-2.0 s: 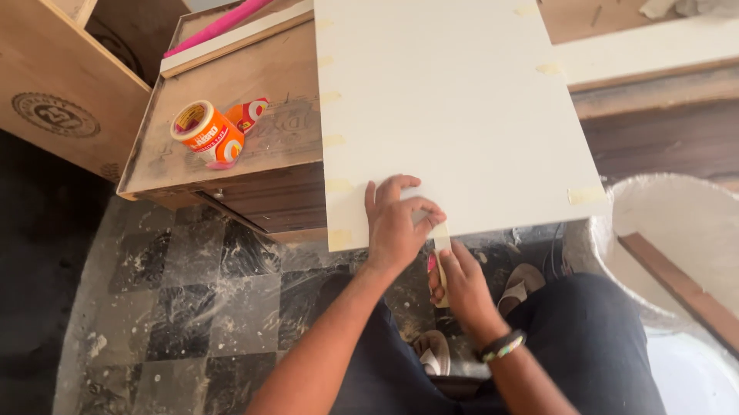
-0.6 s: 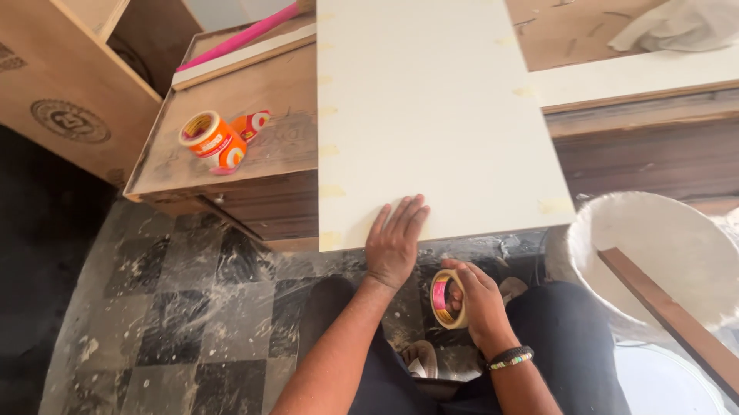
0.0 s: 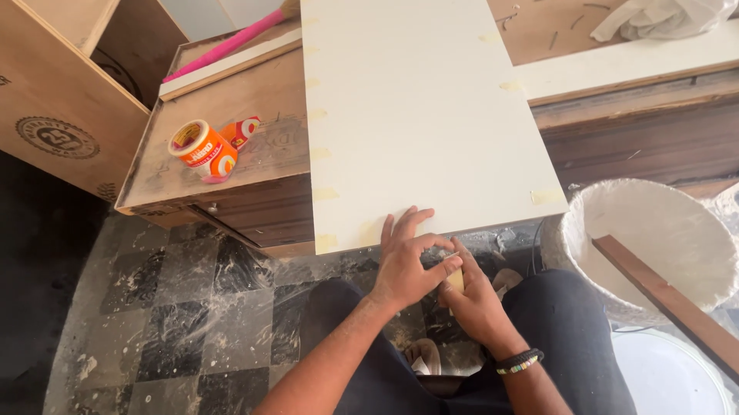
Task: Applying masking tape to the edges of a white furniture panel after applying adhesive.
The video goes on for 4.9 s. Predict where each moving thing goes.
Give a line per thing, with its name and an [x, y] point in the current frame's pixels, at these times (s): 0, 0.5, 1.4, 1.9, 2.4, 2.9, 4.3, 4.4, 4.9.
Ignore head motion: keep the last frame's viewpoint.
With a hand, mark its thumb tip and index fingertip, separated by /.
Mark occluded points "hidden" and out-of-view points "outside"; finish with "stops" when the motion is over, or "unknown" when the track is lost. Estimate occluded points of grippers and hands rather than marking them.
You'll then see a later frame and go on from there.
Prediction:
cream masking tape roll: [453, 280] [467, 280] [457, 278] [481, 274] [514, 271] [513, 267] [560, 269] [564, 276] [554, 273]
left hand: [459, 259]/[447, 246] [475, 216]/[466, 216] [467, 238]/[465, 195] [444, 229]/[463, 198] [527, 249]/[517, 246] [526, 212]/[498, 183] [581, 262]/[566, 247] [583, 248]/[569, 244] [568, 207]/[536, 164]
right hand: [440, 281]/[452, 240] [472, 251]/[459, 252] [464, 246]/[452, 254] [502, 252]/[490, 243] [516, 268]/[523, 236] [520, 247]/[506, 250] [557, 278]/[571, 236] [567, 273]/[567, 240] [580, 249]/[553, 256]

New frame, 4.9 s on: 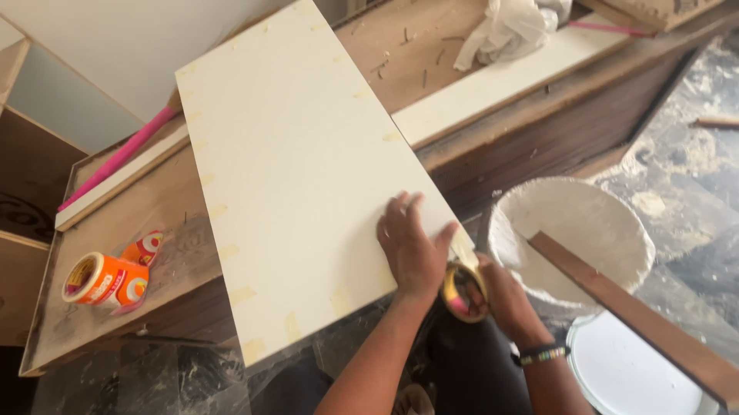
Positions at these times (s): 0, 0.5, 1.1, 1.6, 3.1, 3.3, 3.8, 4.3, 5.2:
cream masking tape roll: [465, 290] [486, 284] [500, 260] [481, 245] [422, 228] [425, 224] [442, 237] hidden hidden
large white furniture panel: [309, 175] [309, 175] [309, 175] [283, 158] stops
left hand: [455, 227]/[413, 197] [480, 254]/[451, 203] [466, 243]/[449, 206] [447, 290]/[435, 253] [411, 217]/[409, 221] [410, 216]/[406, 223] [405, 226]/[380, 220] [421, 239]/[426, 236] [433, 270]/[398, 270]
right hand: [480, 262]/[462, 274] [484, 262]/[477, 271] [500, 234]/[493, 227] [474, 210]/[467, 216] [427, 230]/[406, 209] [422, 225]/[412, 216] [433, 233]/[429, 230] [425, 274]/[422, 273] unknown

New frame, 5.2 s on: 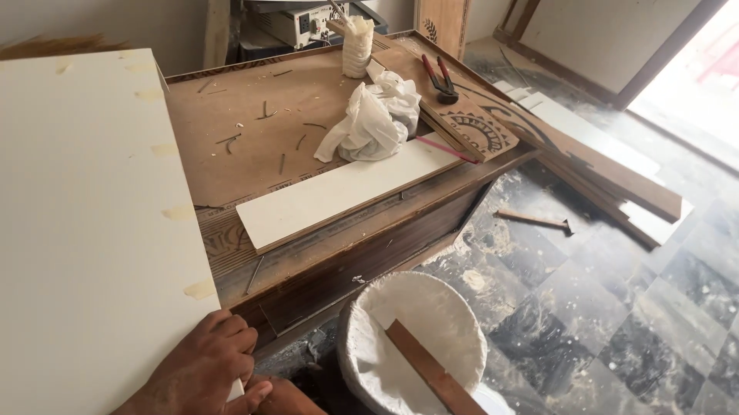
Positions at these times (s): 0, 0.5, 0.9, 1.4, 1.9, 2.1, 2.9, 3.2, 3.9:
cream masking tape roll: hidden hidden hidden [272, 348] [294, 325] [294, 336] [273, 362] [289, 301] [320, 179]
large white furniture panel: [81, 219] [81, 219] [81, 219] [81, 219] [81, 219] [81, 219] [2, 336] [1, 343] [56, 259]
left hand: [271, 388]/[228, 387] [258, 378]/[223, 382] [256, 370]/[218, 381] [242, 398]/[207, 396] [275, 395]/[212, 400] [268, 409]/[210, 412] outside outside [125, 247]/[39, 217]

